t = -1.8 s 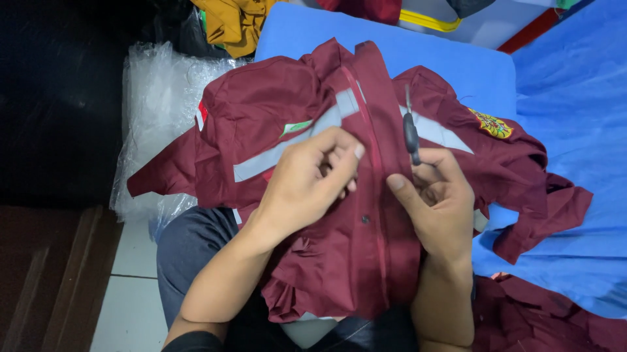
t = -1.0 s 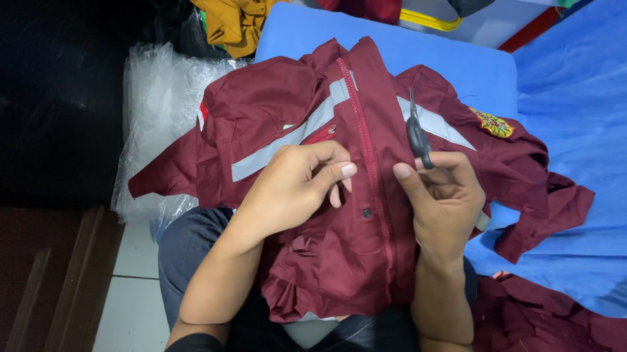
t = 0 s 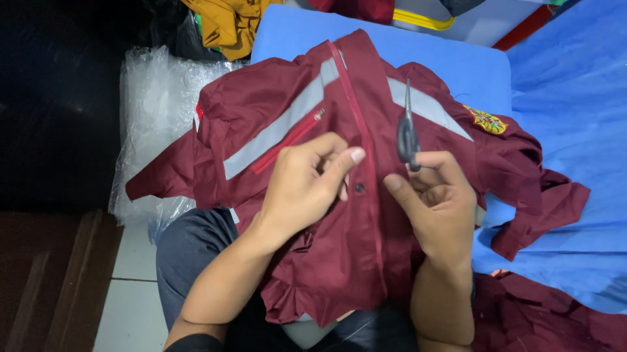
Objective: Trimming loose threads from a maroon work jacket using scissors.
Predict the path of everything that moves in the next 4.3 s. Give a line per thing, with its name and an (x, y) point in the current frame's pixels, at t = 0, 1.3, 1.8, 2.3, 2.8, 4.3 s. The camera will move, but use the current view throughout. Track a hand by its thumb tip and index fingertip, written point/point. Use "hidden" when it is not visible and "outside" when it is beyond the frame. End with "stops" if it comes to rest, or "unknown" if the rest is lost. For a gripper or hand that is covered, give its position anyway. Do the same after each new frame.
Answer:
maroon work jacket: (353, 171) (355, 159) (353, 157) (361, 154) stops
black-handled scissors: (408, 127) (399, 135) (377, 150) (417, 155) (406, 146) (415, 150)
left hand: (360, 151)/(355, 170) (303, 121)/(305, 126) (275, 92)/(281, 92) (411, 267)/(357, 232) (344, 205)/(353, 184) (356, 202)/(365, 166)
right hand: (394, 178)/(410, 164) (364, 198)/(389, 181) (351, 200)/(371, 192) (397, 182)/(433, 195) (404, 156)/(422, 169) (406, 154)/(439, 183)

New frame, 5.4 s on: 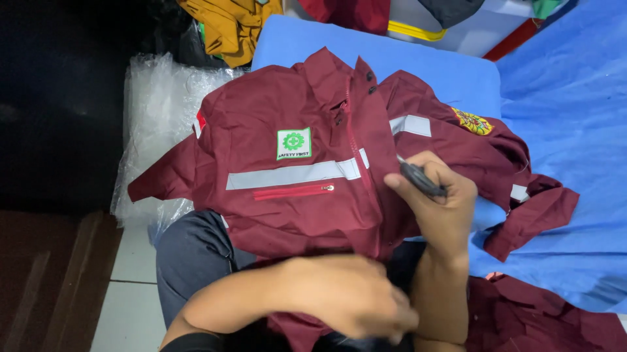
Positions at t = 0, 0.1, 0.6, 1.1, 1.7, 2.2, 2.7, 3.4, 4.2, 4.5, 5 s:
maroon work jacket: (343, 171) (341, 176) (335, 178) (350, 173) (363, 140) (355, 147) (348, 157) (349, 163) (342, 162) stops
black-handled scissors: (416, 176) (408, 168) (395, 152) (396, 164) (511, 38) (456, 56) (449, 66) stops
left hand: (400, 336)/(392, 326) (401, 277)/(384, 267) (322, 124)/(335, 103) (344, 137)/(346, 105) (373, 89)/(365, 70) (383, 110)/(354, 81) (363, 80)/(349, 78) (329, 90)/(316, 87) (338, 104)/(353, 76) (333, 90)/(352, 78) (312, 79)/(322, 58)
right hand: (388, 178)/(436, 200) (388, 161)/(423, 192) (393, 147)/(380, 180) (403, 171)/(392, 190) (508, 48)/(521, 40) (467, 63)/(469, 55) (368, 160)/(399, 156) (401, 135)/(402, 146) (345, 120)/(351, 129) (343, 128)/(339, 141) (392, 193)/(384, 214)

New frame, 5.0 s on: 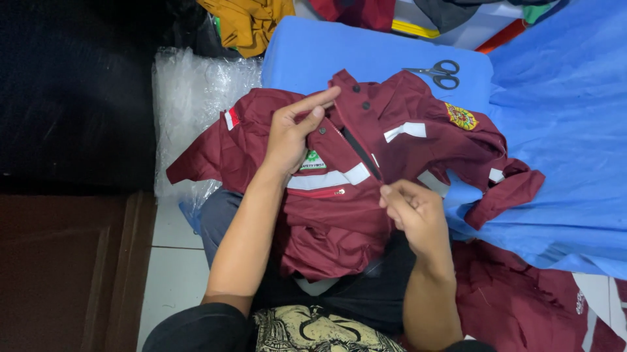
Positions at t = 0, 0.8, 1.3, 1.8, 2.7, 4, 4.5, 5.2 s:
maroon work jacket: (349, 164) (362, 167) (353, 162) (357, 162) (359, 166) (351, 177) (350, 175) (364, 190)
left hand: (326, 105)/(334, 87) (246, 54)/(263, 55) (359, 194)/(353, 204) (270, 112)/(268, 126) (360, 229)/(365, 232) (261, 239)/(259, 260) (330, 175)/(285, 160) (232, 201)/(254, 173)
right hand: (385, 188)/(379, 202) (395, 236)/(395, 254) (370, 197)/(365, 213) (384, 234)/(381, 249) (381, 224)/(368, 241) (512, 215)/(507, 205) (354, 184)/(359, 192) (526, 205)/(519, 205)

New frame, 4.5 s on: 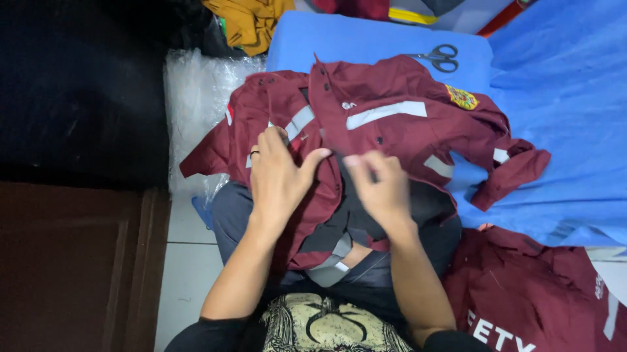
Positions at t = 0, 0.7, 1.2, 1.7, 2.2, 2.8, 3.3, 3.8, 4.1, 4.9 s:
maroon work jacket: (348, 152) (362, 167) (362, 177) (352, 175) (352, 176) (369, 193) (370, 173) (369, 144) (355, 140) (346, 137)
left hand: (328, 150)/(284, 140) (236, 181)/(256, 154) (201, 166)/(211, 144) (263, 154)/(251, 175) (229, 125)/(235, 141) (215, 131)/(219, 146) (253, 110)/(255, 123) (317, 61)/(316, 78) (280, 68)/(288, 78) (295, 83)/(278, 73)
right hand: (352, 162)/(358, 171) (525, 174)/(518, 175) (530, 146)/(525, 142) (439, 137)/(446, 126) (441, 129)/(458, 138) (530, 137)/(529, 139) (510, 124)/(513, 130) (468, 67)/(472, 46) (349, 67)/(342, 68) (347, 69)/(347, 79)

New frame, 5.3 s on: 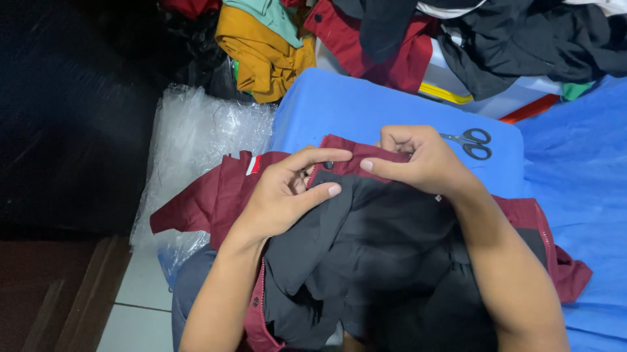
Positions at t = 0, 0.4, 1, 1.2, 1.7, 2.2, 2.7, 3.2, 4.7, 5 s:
maroon work jacket: (370, 240) (371, 236) (371, 236) (370, 235) (369, 235) (372, 236) (370, 241) (371, 242) (359, 224) (355, 223)
black-handled scissors: (465, 142) (465, 142) (465, 142) (465, 142) (465, 142) (465, 142) (465, 142) (462, 139) (382, 195) (375, 197)
left hand: (338, 189)/(343, 150) (333, 183)/(333, 137) (334, 180)/(331, 143) (332, 175)/(336, 151) (330, 172)/(341, 168) (335, 176)/(343, 170) (331, 168)/(331, 166) (327, 167)/(329, 167) (309, 169)/(320, 180) (306, 166)/(317, 178)
right hand: (370, 162)/(397, 165) (353, 158)/(349, 149) (346, 167)/(345, 162) (349, 163)/(350, 161) (346, 167)/(351, 167) (343, 172)/(343, 169) (491, 138)/(486, 142) (470, 153)/(473, 151) (392, 204)/(427, 195) (390, 204)/(420, 196)

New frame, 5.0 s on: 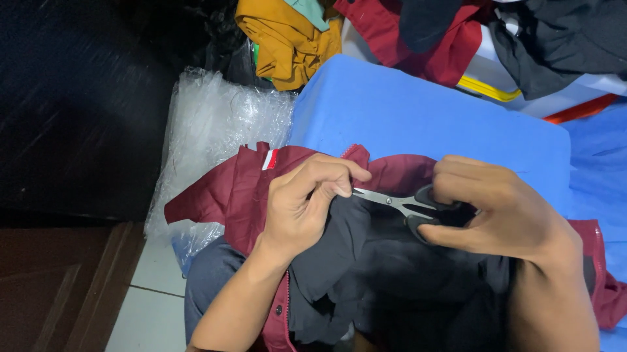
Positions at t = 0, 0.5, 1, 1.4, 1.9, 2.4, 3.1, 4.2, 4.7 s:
maroon work jacket: (390, 244) (388, 244) (394, 252) (401, 261) (395, 262) (391, 254) (385, 252) (398, 255) (399, 253)
black-handled scissors: (404, 204) (397, 202) (475, 128) (451, 133) (421, 142) (439, 126) (436, 128) (411, 148) (417, 155)
left hand: (337, 176)/(348, 188) (337, 175)/(348, 189) (312, 164)/(315, 170) (295, 156)/(298, 166) (354, 188)/(342, 162) (352, 193)/(343, 149) (351, 191)/(355, 177) (366, 188)/(369, 175) (363, 193)/(365, 184)
right hand: (425, 218)/(463, 213) (418, 217)/(458, 213) (448, 134)/(436, 171) (435, 126)/(417, 172) (400, 182)/(419, 157) (412, 152)/(449, 151) (415, 150)/(457, 156) (383, 190)/(421, 187) (373, 187)/(408, 190)

